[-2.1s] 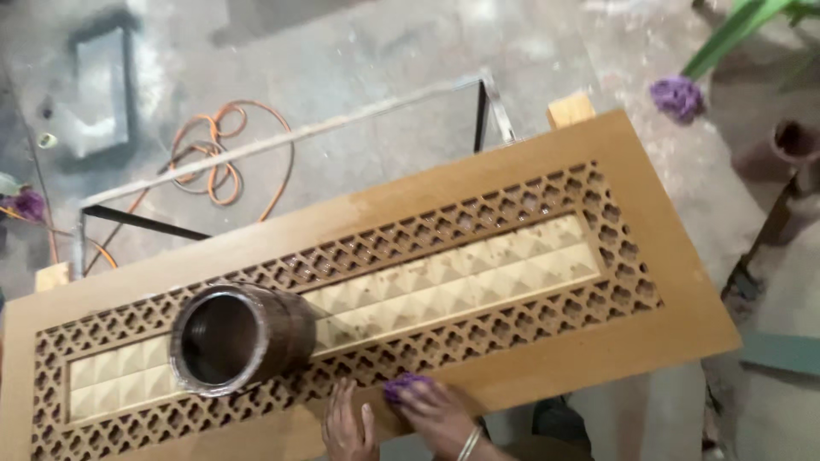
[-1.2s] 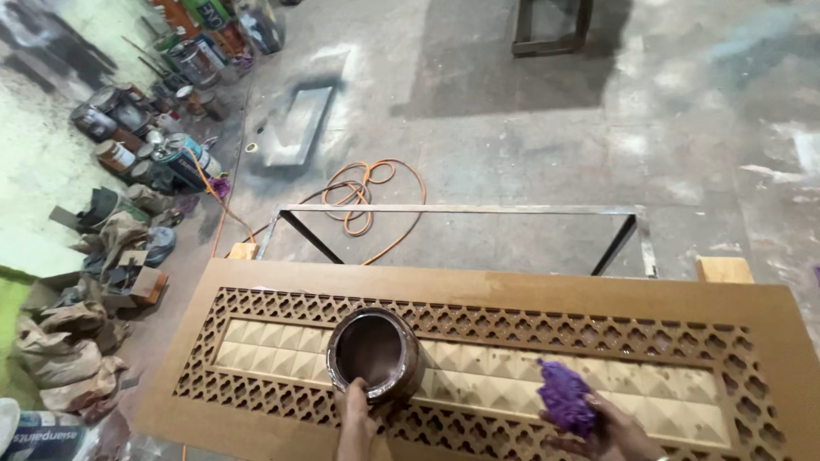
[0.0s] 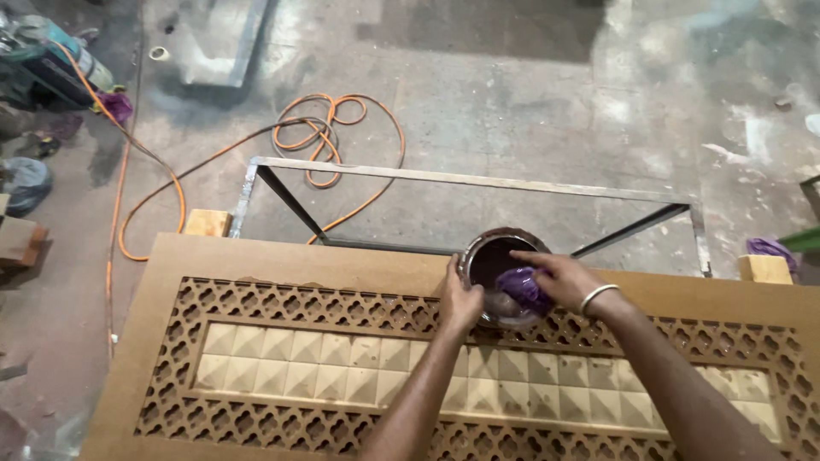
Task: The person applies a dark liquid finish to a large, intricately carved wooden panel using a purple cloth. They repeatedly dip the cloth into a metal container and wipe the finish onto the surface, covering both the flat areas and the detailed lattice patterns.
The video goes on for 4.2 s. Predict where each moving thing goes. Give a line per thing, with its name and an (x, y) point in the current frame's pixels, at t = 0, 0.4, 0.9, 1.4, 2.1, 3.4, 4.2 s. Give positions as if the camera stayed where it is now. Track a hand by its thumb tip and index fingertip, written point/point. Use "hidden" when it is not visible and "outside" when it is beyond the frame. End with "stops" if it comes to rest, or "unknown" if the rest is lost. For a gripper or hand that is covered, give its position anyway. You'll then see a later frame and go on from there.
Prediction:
purple cloth: (523, 288) (532, 274) (474, 305) (272, 326) (273, 324) (238, 334) (261, 359)
left hand: (475, 291)/(451, 253) (470, 270)/(441, 257) (379, 366)/(368, 356) (234, 349)/(221, 329) (224, 357)/(218, 327) (207, 353)/(209, 329) (202, 355)/(210, 332)
right hand: (536, 281)/(514, 256) (558, 271)/(539, 260) (501, 302)/(476, 290) (282, 342)/(276, 320) (276, 337)/(274, 315) (238, 353)/(237, 333) (275, 378)/(250, 363)

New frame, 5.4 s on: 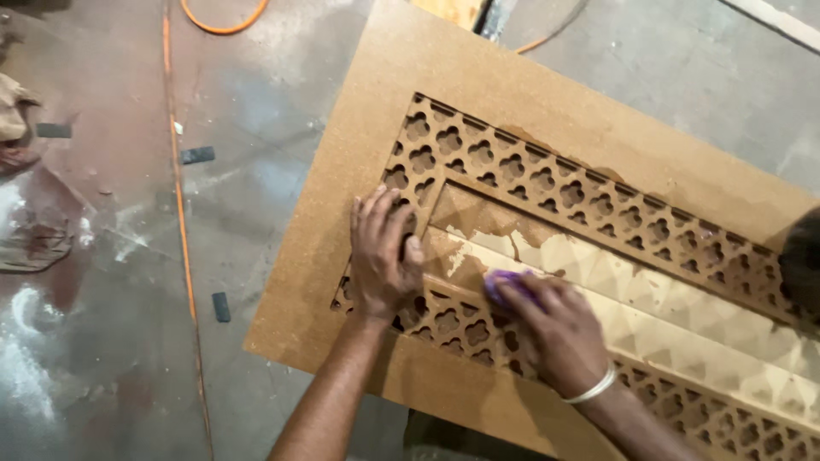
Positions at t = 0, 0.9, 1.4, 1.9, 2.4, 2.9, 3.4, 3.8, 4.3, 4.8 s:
purple cloth: (505, 287) (474, 245) (506, 254) outside outside outside (642, 317) (587, 263) (584, 290) (581, 316)
left hand: (411, 233)/(407, 207) (422, 228)/(416, 203) (426, 228)/(420, 202) (437, 235)/(430, 206) (570, 328)/(566, 286) (606, 339)/(601, 292) (561, 299)/(559, 259) (498, 259)/(490, 215) (558, 210)/(551, 159) (492, 272)/(488, 231)
right hand: (515, 315)/(501, 280) (475, 270)/(468, 234) (508, 274)/(496, 249) outside outside outside (649, 321)/(646, 285) (599, 282)/(602, 262) (588, 273)/(586, 242) (586, 348)/(574, 312)

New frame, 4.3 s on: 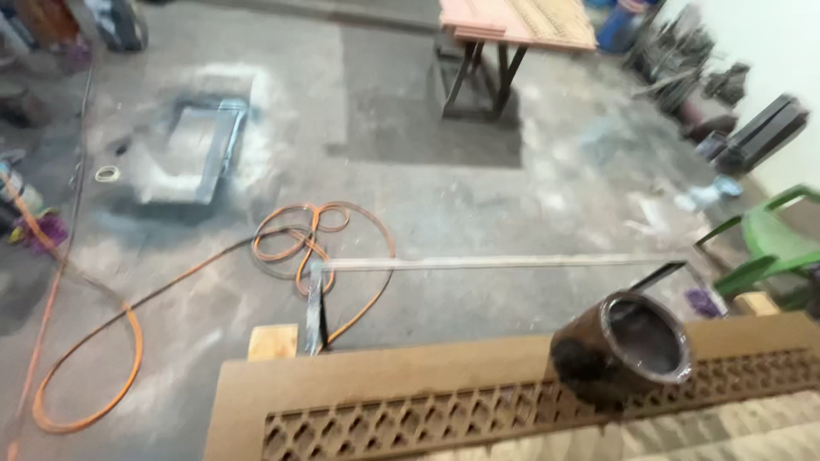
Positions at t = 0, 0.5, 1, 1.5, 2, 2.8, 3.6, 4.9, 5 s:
purple cloth: (450, 443) outside outside outside (420, 433) (424, 428) (475, 418) outside outside
left hand: (385, 391)/(362, 359) outside/(344, 437) outside/(343, 448) outside/(342, 440) outside/(346, 440) outside/(352, 442) outside/(350, 439) outside/(367, 439) outside/(367, 439)
right hand: (446, 427)/(432, 402) outside outside outside (432, 447)/(423, 423) (442, 441)/(429, 412) (479, 425)/(477, 407) outside outside

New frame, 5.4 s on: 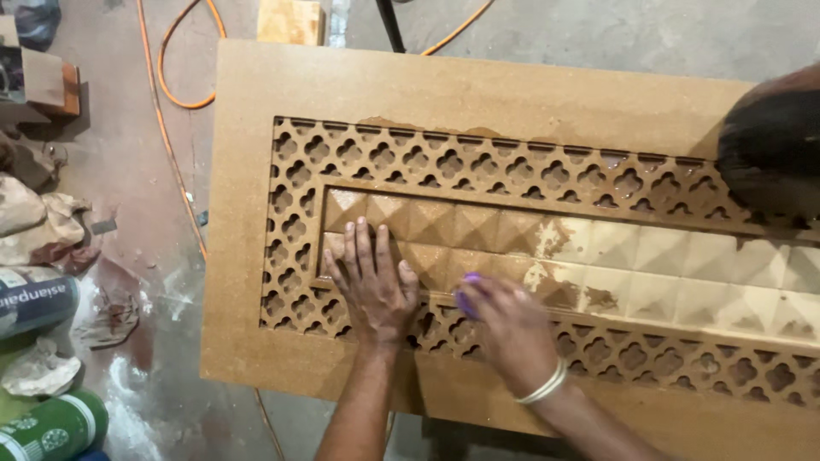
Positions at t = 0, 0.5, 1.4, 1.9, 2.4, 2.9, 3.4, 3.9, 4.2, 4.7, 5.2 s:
purple cloth: (469, 296) (560, 306) (429, 292) (273, 196) (268, 185) (482, 231) (328, 216) (343, 283) (280, 251) (403, 260) (332, 266)
left hand: (396, 258)/(378, 226) (389, 261)/(373, 229) (245, 268)/(242, 230) (231, 271)/(232, 231) (237, 274)/(238, 233) (257, 273)/(251, 236) (258, 274)/(248, 237) (266, 277)/(257, 235) (266, 272)/(256, 235) (259, 272)/(251, 232) (256, 273)/(250, 233)
right hand: (472, 311)/(464, 285) (571, 341)/(564, 306) (427, 317)/(418, 293) (288, 220)/(269, 186) (298, 224)/(265, 188) (498, 256)/(488, 225) (349, 255)/(331, 210) (361, 309)/(331, 273) (316, 277)/(279, 245) (407, 277)/(394, 258) (348, 299)/(322, 262)

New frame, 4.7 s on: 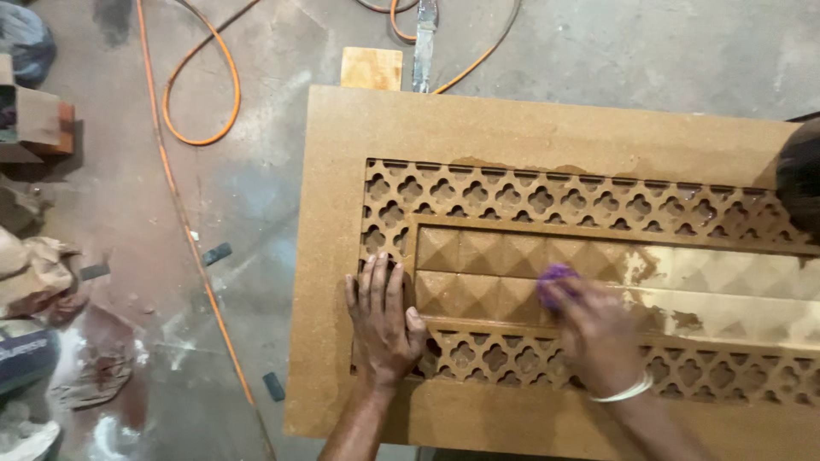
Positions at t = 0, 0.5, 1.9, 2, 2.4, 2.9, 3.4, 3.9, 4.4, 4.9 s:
purple cloth: (555, 286) (483, 294) (453, 325) (516, 332) (805, 317) outside outside outside outside (690, 283)
left hand: (409, 304)/(395, 263) (405, 304)/(392, 264) (402, 314)/(401, 278) (407, 310)/(401, 277) (489, 331)/(479, 295) (640, 339)/(613, 311) (618, 331)/(602, 325) (625, 339)/(603, 324) (577, 305)/(569, 301) (520, 422)/(512, 434)
right hand: (561, 302)/(544, 284) (505, 326)/(472, 290) (484, 352)/(445, 327) (535, 348)/(499, 327) outside outside outside outside outside (695, 297)/(672, 270)

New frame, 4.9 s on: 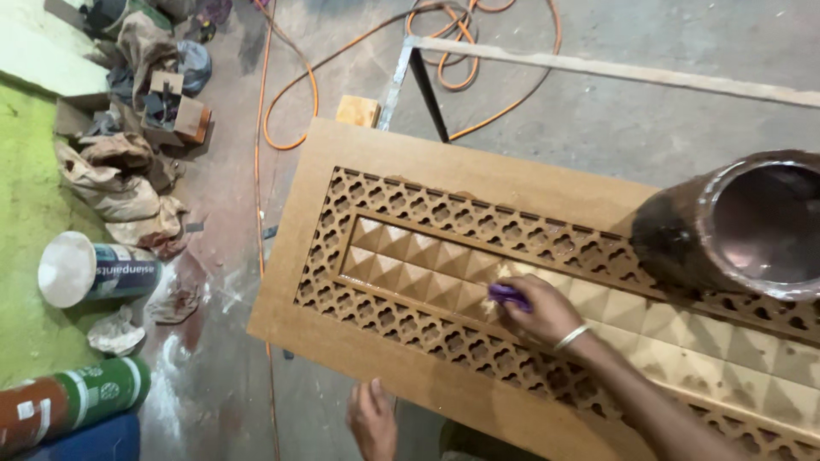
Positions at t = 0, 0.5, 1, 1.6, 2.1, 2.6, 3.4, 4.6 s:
purple cloth: (507, 297) (524, 283) (505, 276) (491, 291) (509, 321) (514, 325) (497, 261) (572, 305)
left hand: (377, 383)/(374, 394) (410, 316)/(402, 302) (457, 283)/(452, 256) (454, 285)/(450, 258) (473, 296)/(471, 269) (484, 303)/(485, 274) (477, 301)/(475, 268) (476, 302)/(478, 269)
right hand: (505, 308)/(499, 285) (526, 298)/(529, 282) (511, 298)/(504, 274) (510, 314)/(487, 289) (510, 331)/(504, 312) (521, 344)/(509, 316) (502, 270)/(505, 258) (564, 303)/(576, 296)

